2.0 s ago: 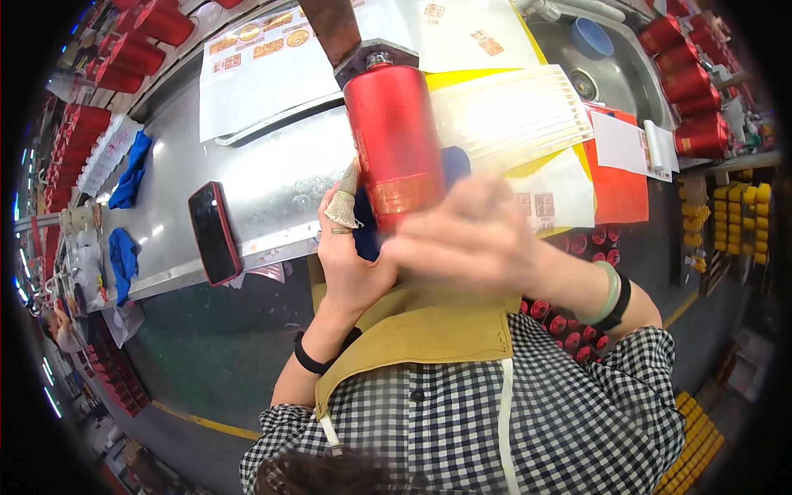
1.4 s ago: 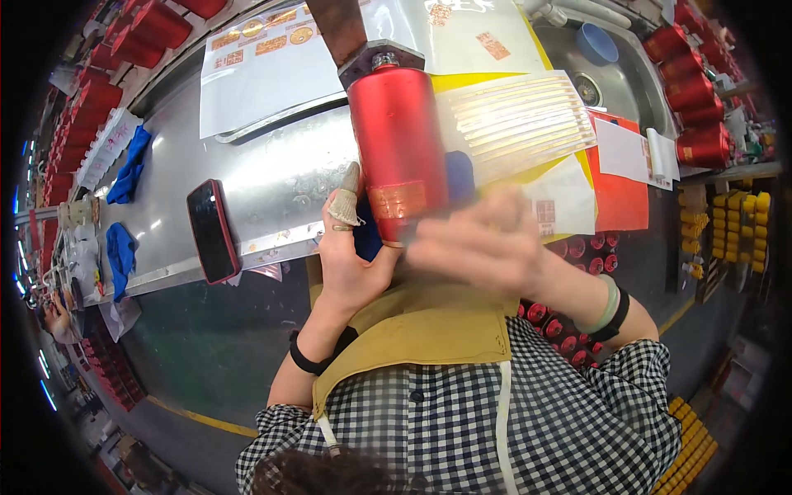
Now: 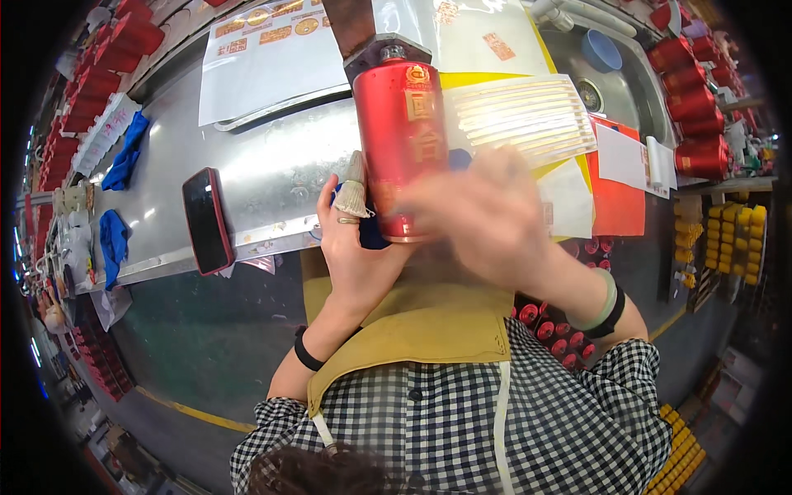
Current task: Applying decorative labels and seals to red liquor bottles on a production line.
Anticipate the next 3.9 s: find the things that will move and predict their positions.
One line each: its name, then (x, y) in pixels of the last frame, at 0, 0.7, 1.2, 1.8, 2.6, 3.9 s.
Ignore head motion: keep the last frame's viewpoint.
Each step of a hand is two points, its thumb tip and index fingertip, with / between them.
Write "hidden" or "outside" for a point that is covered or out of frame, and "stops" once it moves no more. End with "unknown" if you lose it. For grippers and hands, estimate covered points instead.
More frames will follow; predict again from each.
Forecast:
dark flat squeegee: hidden (506, 135) (429, 192) (420, 228) (421, 171) (388, 110)
left hand: (416, 224)/(363, 160) (403, 225)/(395, 173) (404, 222)/(362, 166) (420, 229)/(366, 165) (426, 223)/(367, 160) (406, 229)/(353, 161)
right hand: (434, 220)/(418, 206) (506, 138)/(516, 116) (455, 216)/(440, 204) (455, 218)/(437, 207) (456, 214)/(439, 189) (408, 121)/(397, 109)

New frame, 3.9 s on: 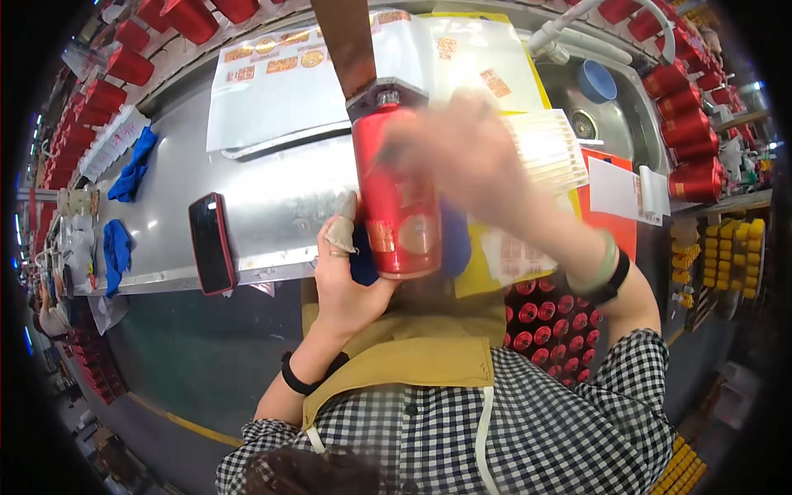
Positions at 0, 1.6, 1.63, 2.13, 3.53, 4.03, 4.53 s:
red liquor bottle with gold lettering: (397, 192) (401, 173) (402, 173) (404, 184) (400, 179) (403, 181) (402, 187)
dark flat squeegee: (389, 153) (508, 296) (508, 299) (513, 300) (559, 333) (568, 311) (528, 259)
left hand: (403, 262)/(355, 197) (400, 247)/(363, 185) (401, 246)/(364, 184) (409, 255)/(370, 180) (393, 245)/(367, 176) (408, 247)/(378, 180) (420, 256)/(408, 184)
right hand: (407, 164)/(397, 153) (502, 295)/(524, 284) (503, 298)/(525, 287) (512, 296)/(530, 285) (567, 332)/(580, 319) (578, 310)/(587, 290) (535, 254)/(543, 234)

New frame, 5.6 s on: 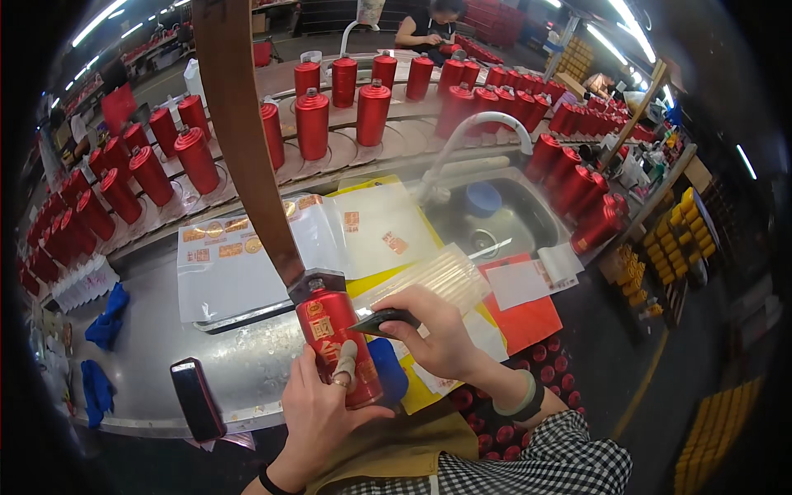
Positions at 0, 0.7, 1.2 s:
dark flat squeegee: (384, 322) (335, 376) hidden
left hand: (388, 415)/(345, 350) (362, 399)/(310, 355) (357, 399)/(318, 364)
right hand: (384, 328)/(380, 307) (360, 383)/(345, 378) (355, 401)/(340, 398)

